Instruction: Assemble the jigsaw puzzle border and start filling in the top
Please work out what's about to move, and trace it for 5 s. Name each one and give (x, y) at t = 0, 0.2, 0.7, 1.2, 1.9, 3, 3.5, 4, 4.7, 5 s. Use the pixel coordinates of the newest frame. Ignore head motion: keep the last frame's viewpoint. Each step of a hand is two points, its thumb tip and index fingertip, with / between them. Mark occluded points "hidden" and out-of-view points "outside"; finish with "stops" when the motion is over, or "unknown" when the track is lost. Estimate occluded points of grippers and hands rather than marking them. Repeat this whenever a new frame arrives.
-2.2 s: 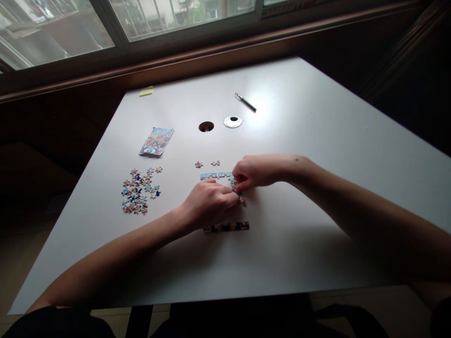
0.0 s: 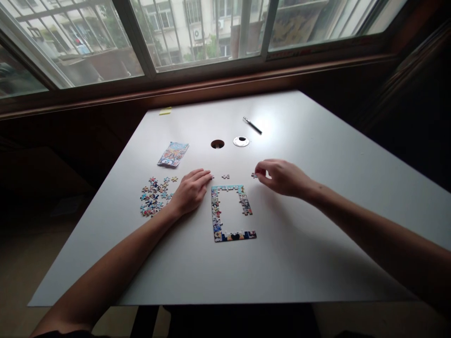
multicolored puzzle edge piece: (254, 176) (254, 175) (256, 179) (258, 182) (257, 184) (252, 207) (248, 210) (247, 211) hidden hidden
left hand: (205, 185)/(215, 178) (206, 185)/(214, 181) (207, 184)/(214, 182) (205, 184)/(213, 183) (197, 186)/(209, 180) (204, 190)/(211, 189) (233, 245)/(249, 218) (235, 247)/(251, 219) (233, 239)/(248, 221) (231, 239)/(243, 238)
right hand: (260, 175)/(260, 178) (259, 181)/(255, 182) (260, 180)/(255, 178) (272, 179)/(262, 172) (263, 185)/(260, 184) (259, 211)/(253, 212) (261, 215)/(251, 219) stops

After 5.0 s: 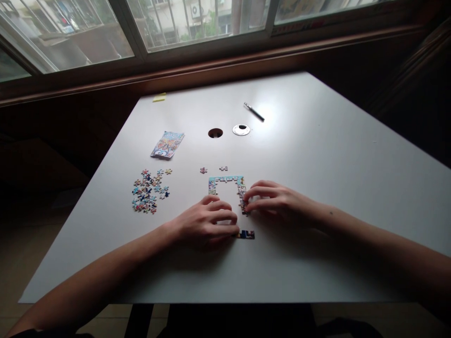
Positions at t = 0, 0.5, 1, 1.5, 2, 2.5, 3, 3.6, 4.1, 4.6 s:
pale blue puzzle edge piece: (223, 168) (223, 168) (223, 168) (223, 168) (223, 168) (223, 168) (224, 169) (242, 214) (247, 215) (248, 216)
left hand: (228, 235)/(241, 234) (216, 230)/(223, 188) (218, 231)/(222, 188) (197, 173)/(200, 173) (204, 171)/(207, 173) (203, 171)/(204, 170) (222, 170)/(225, 169) (242, 213)/(241, 211) (248, 217)/(245, 218) (248, 224)/(247, 222)
right hand: (259, 210)/(248, 215) (259, 210)/(248, 213) (256, 211)/(247, 209) (257, 210)/(248, 207) (258, 209)/(253, 204) (257, 208)/(254, 205) (257, 209)/(252, 204) (261, 207)/(251, 213) stops

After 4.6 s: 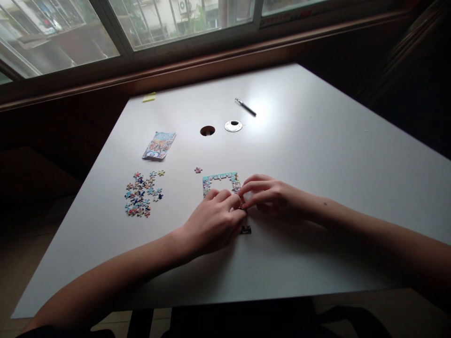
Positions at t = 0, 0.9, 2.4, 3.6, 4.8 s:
pinkish puzzle edge piece: (197, 170) (199, 170) (247, 222) hidden hidden
left hand: (242, 221)/(242, 219) (198, 171)/(203, 169) (246, 222)/(250, 222) (249, 233)/(241, 226) (250, 226)/(243, 227)
right hand: (256, 203)/(248, 212) (254, 204)/(246, 211) (255, 204)/(247, 211) (252, 207)/(247, 211) (249, 212)/(248, 212)

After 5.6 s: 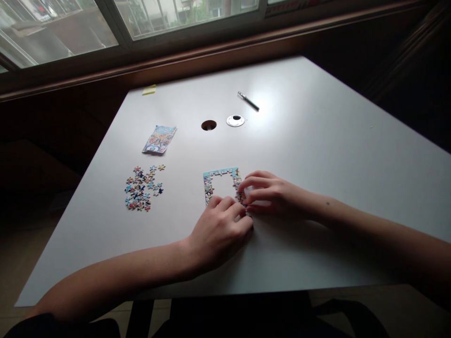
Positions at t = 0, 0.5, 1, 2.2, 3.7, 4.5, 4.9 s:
puzzle reference picture: (159, 140) (159, 140) (159, 140) (159, 140) (159, 140) (168, 128) (259, 155)
pile of loose puzzle pieces: (142, 189) (142, 189) (142, 189) (142, 189) (171, 180) stops
left hand: (249, 225)/(245, 224) (244, 221)/(242, 225) (235, 210)/(233, 195) (219, 224)/(216, 177) (176, 176)/(172, 159) (166, 146)/(173, 141) (251, 188)/(254, 182)
right hand: (249, 207)/(249, 208) (249, 208)/(249, 208) (250, 209)/(245, 206) (247, 218)/(234, 185) (255, 208)/(245, 191) (252, 191)/(249, 181) (266, 155)/(265, 144)

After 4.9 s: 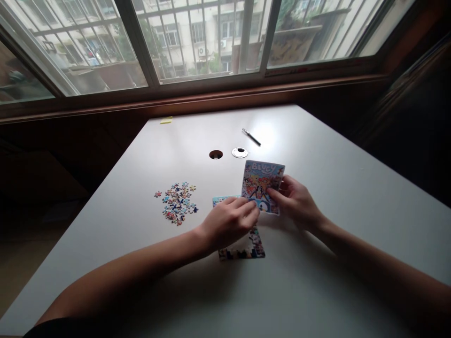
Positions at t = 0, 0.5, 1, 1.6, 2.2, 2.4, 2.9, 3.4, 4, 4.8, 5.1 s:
puzzle reference picture: (262, 187) (262, 182) (268, 176) stops
left hand: (254, 218)/(258, 212) (186, 211)/(183, 184) (196, 215)/(199, 190) (183, 206)/(188, 196) (188, 216)/(193, 213) (182, 204)/(185, 199) (165, 192)/(172, 182) (165, 192)/(172, 188) stops
right hand: (268, 187)/(267, 178) (267, 188)/(265, 183) (258, 211)/(248, 198) (256, 231)/(242, 206) stops

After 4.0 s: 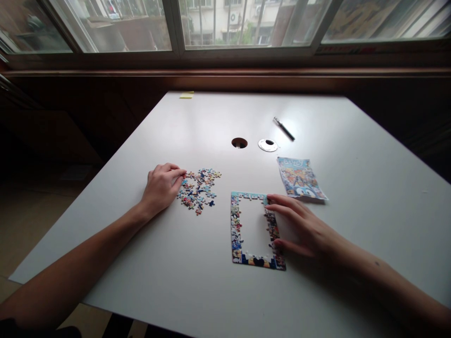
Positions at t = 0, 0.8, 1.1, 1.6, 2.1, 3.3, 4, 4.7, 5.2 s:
left hand: (183, 176)/(187, 174) (182, 176)/(187, 174) (181, 176)/(187, 173) (181, 177)/(188, 175) (183, 178)/(188, 176) (184, 179)/(188, 176) (184, 179)/(188, 176) (215, 180)/(227, 184) (223, 175)/(225, 180)

